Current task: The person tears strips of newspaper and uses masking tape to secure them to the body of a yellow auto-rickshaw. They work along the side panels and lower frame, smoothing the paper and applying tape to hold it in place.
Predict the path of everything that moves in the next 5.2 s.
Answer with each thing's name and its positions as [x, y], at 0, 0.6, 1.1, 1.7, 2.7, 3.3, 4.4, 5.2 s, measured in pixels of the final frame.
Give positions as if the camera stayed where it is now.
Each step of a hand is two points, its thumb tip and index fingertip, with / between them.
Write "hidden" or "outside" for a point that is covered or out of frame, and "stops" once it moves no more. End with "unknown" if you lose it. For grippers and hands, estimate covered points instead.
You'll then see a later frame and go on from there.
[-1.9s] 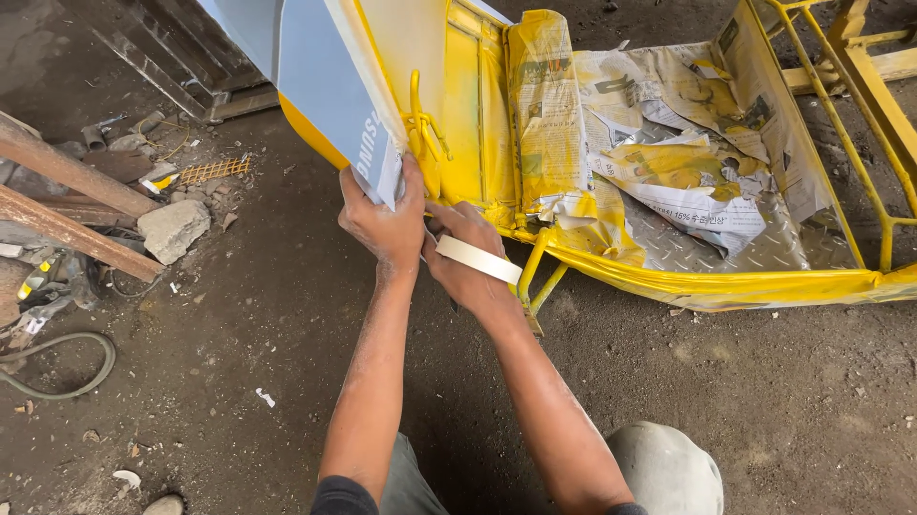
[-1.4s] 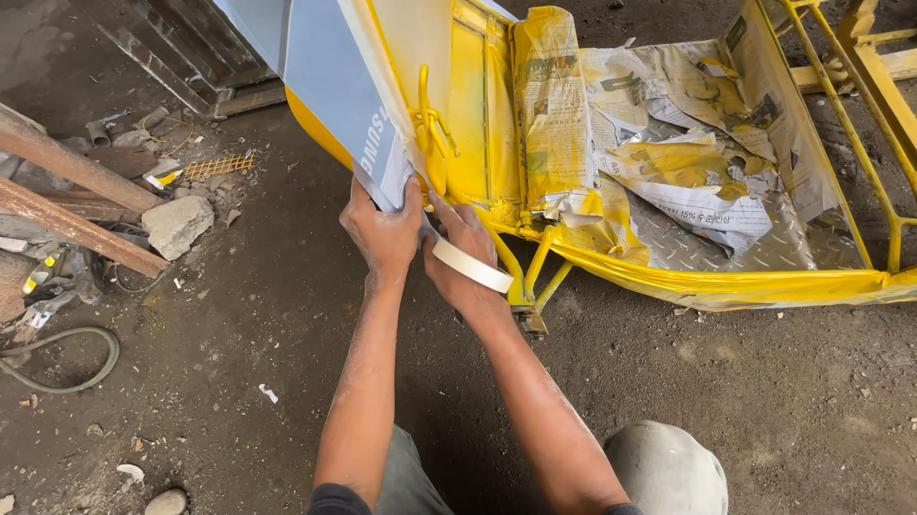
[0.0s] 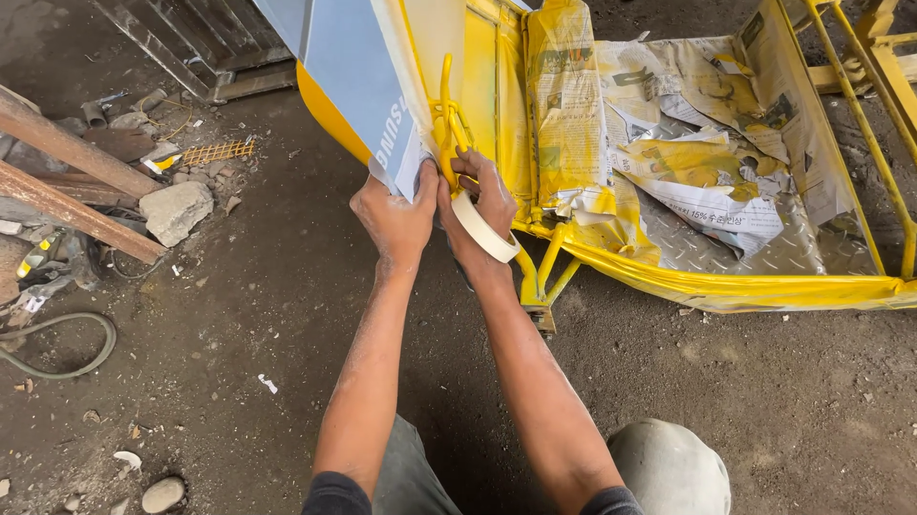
roll of masking tape: [484, 229] [480, 249] [462, 274] [470, 290] [484, 295] [484, 291] [484, 288] [474, 289]
blue Samsung newspaper sheet: [355, 72] [352, 80] [281, 0] outside [311, 65] [330, 76] [343, 97] [357, 97]
left hand: [431, 164]/[412, 163] [429, 154]/[412, 156] [433, 168]/[414, 162] [439, 183]/[412, 170] [421, 187]/[403, 176] [432, 188]/[410, 174] [439, 188]/[421, 186] [428, 209]/[408, 196]
right hand: [440, 180]/[464, 150] [440, 209]/[445, 179] [412, 248]/[436, 182] [424, 258]/[453, 196] [443, 262]/[456, 222] [431, 273]/[441, 225] [436, 266]/[445, 229] [424, 278]/[432, 228]

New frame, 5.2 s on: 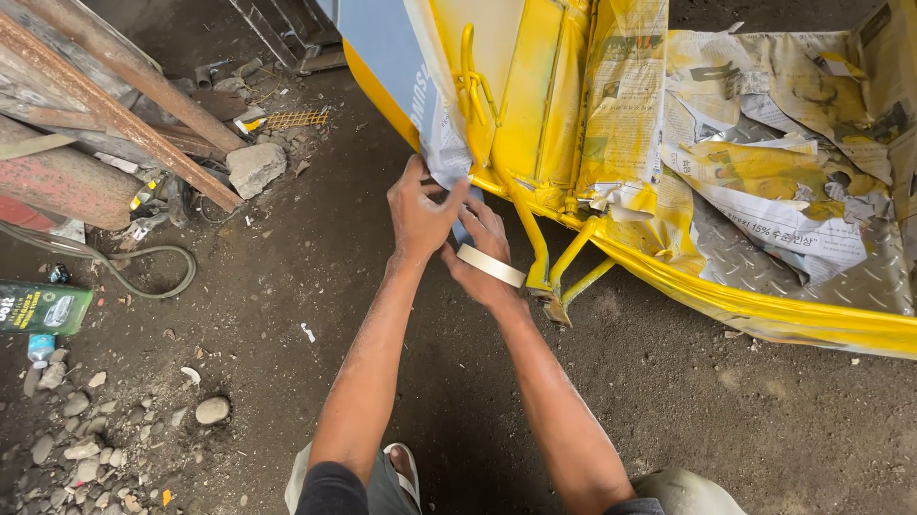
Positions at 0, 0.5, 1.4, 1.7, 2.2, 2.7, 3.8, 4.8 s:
roll of masking tape: [490, 265] [497, 260] [501, 260] [490, 267] [494, 265] [495, 251] [494, 250] [479, 243]
blue Samsung newspaper sheet: [398, 64] [389, 70] [400, 76] [399, 79] [398, 69] [397, 72] [387, 69] [403, 85]
left hand: [455, 180]/[437, 166] [457, 173]/[444, 150] [460, 187]/[451, 179] [461, 186]/[446, 175] [461, 185]/[467, 163] [456, 190]/[469, 162] [456, 178]/[454, 169] [458, 238]/[457, 209]
right hand: [443, 247]/[456, 199] [448, 241]/[465, 187] [459, 226]/[469, 195] [453, 234]/[473, 185] [449, 239]/[480, 182] [449, 223]/[475, 178] [454, 237]/[471, 174] [458, 269]/[460, 252]

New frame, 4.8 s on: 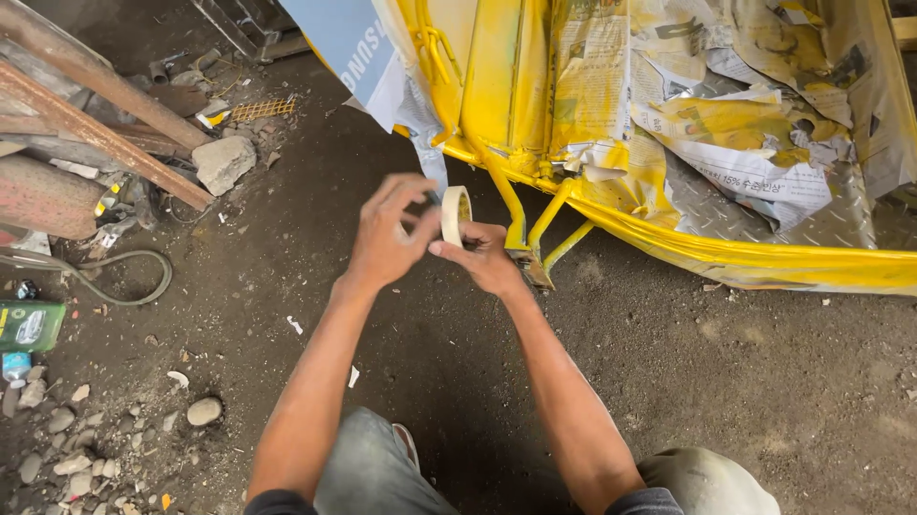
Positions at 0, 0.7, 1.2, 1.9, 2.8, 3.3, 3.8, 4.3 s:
roll of masking tape: [456, 217] [442, 236] [437, 232] [421, 217] [426, 209] [417, 206] [437, 194] [462, 188]
left hand: [433, 211]/[429, 181] [445, 275]/[438, 223] [448, 272]/[431, 208] [436, 263]/[409, 186] [435, 250]/[406, 172] [434, 256]/[404, 152] [439, 249]/[432, 209] [436, 225]/[433, 210]
right hand: [437, 245]/[438, 228] [435, 283]/[429, 259] [436, 278]/[422, 257] [432, 268]/[419, 245] [425, 279]/[409, 230] [421, 270]/[401, 239] [433, 259]/[420, 219] [438, 244]/[438, 182]

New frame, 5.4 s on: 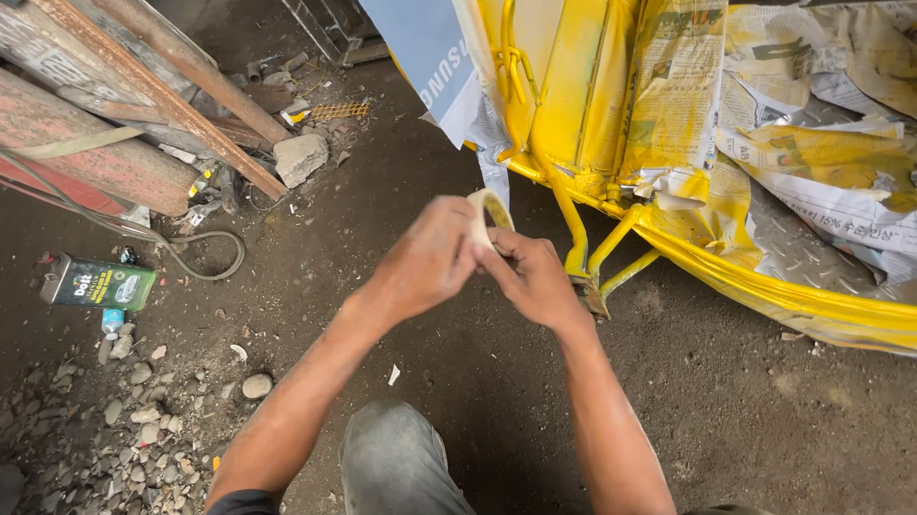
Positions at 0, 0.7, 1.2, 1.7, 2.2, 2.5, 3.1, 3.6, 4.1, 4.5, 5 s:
roll of masking tape: [490, 223] [535, 221] [556, 210] [544, 208] [544, 211] [542, 207] [545, 211] [529, 213] stops
blue Samsung newspaper sheet: [430, 60] [430, 60] [430, 60] [430, 60] [430, 60] [430, 60] [430, 60] [430, 60] [430, 60] [468, 57] [450, 63]
strip of masking tape: hidden [487, 212] [512, 175] [509, 173] [509, 179] [508, 170] [508, 172] hidden hidden hidden hidden
left hand: [473, 247]/[465, 232] [469, 204]/[464, 198] [497, 165]/[494, 156] [497, 168]/[498, 156] [497, 169]/[498, 156] [498, 168]/[498, 156] [504, 177]/[501, 158] [495, 168]/[493, 158] [493, 169]/[498, 148] [477, 142]/[455, 134] [475, 144]/[449, 126]
right hand: [478, 257]/[474, 228] [490, 221]/[485, 222] [526, 187]/[522, 187] [515, 185]/[516, 180] [511, 184]/[516, 182] [505, 177]/[509, 174] [511, 180]/[528, 169] [485, 219]/[518, 166] [484, 229]/[508, 163] [489, 226]/[517, 161] [487, 232]/[515, 164]

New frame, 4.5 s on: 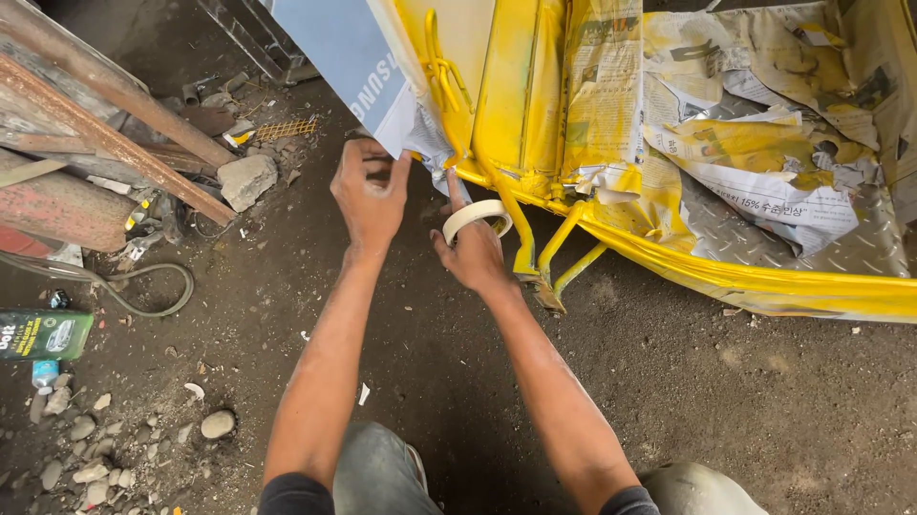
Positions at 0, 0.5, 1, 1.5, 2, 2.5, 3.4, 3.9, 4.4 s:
roll of masking tape: [477, 220] [474, 221] [458, 208] [457, 204] [463, 168] hidden hidden hidden [485, 6]
blue Samsung newspaper sheet: [358, 69] [360, 75] [354, 72] [343, 38] outside stops
left hand: [411, 154]/[387, 147] [411, 156]/[381, 140] [411, 157]/[374, 130] [366, 85]/[355, 79] [364, 155]/[338, 88] unknown
right hand: [435, 238]/[455, 171] [434, 245]/[455, 174] [421, 226]/[430, 164] [416, 227]/[419, 177] [437, 239]/[451, 187] unknown

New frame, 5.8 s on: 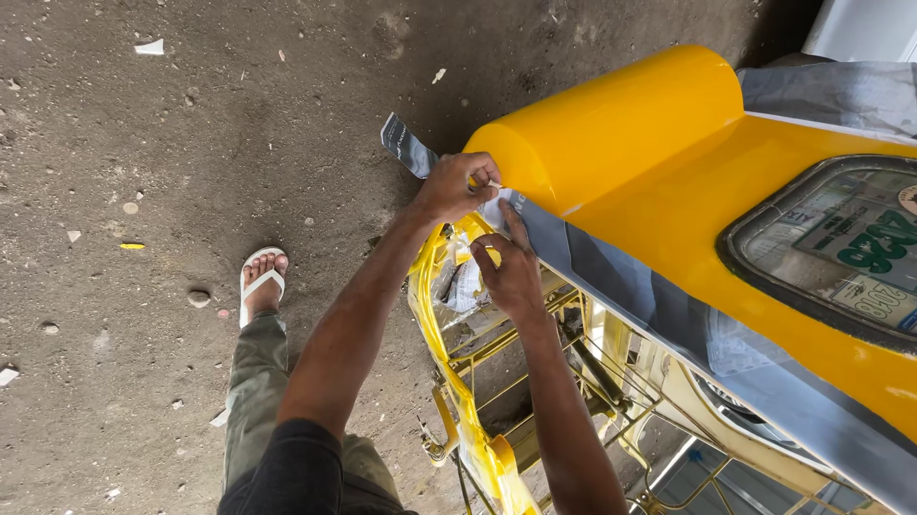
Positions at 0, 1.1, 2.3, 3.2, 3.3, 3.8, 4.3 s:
roll of masking tape: [484, 255] [487, 274] hidden outside outside [386, 477] [389, 341]
blue Samsung newspaper sheet: [688, 326] [688, 326] [688, 326] [688, 326] [688, 326] [688, 326] [669, 433]
strip of masking tape: hidden hidden hidden [439, 484] [434, 416] [435, 202] hidden
left hand: [494, 192]/[494, 180] [459, 162]/[450, 153] outside [443, 494]/[429, 468] [439, 416]/[432, 402] [431, 208]/[450, 187] [456, 183]/[465, 177]
right hand: [473, 248]/[477, 242] [477, 269]/[478, 265] outside outside outside [417, 449]/[438, 427] [409, 337]/[411, 330]

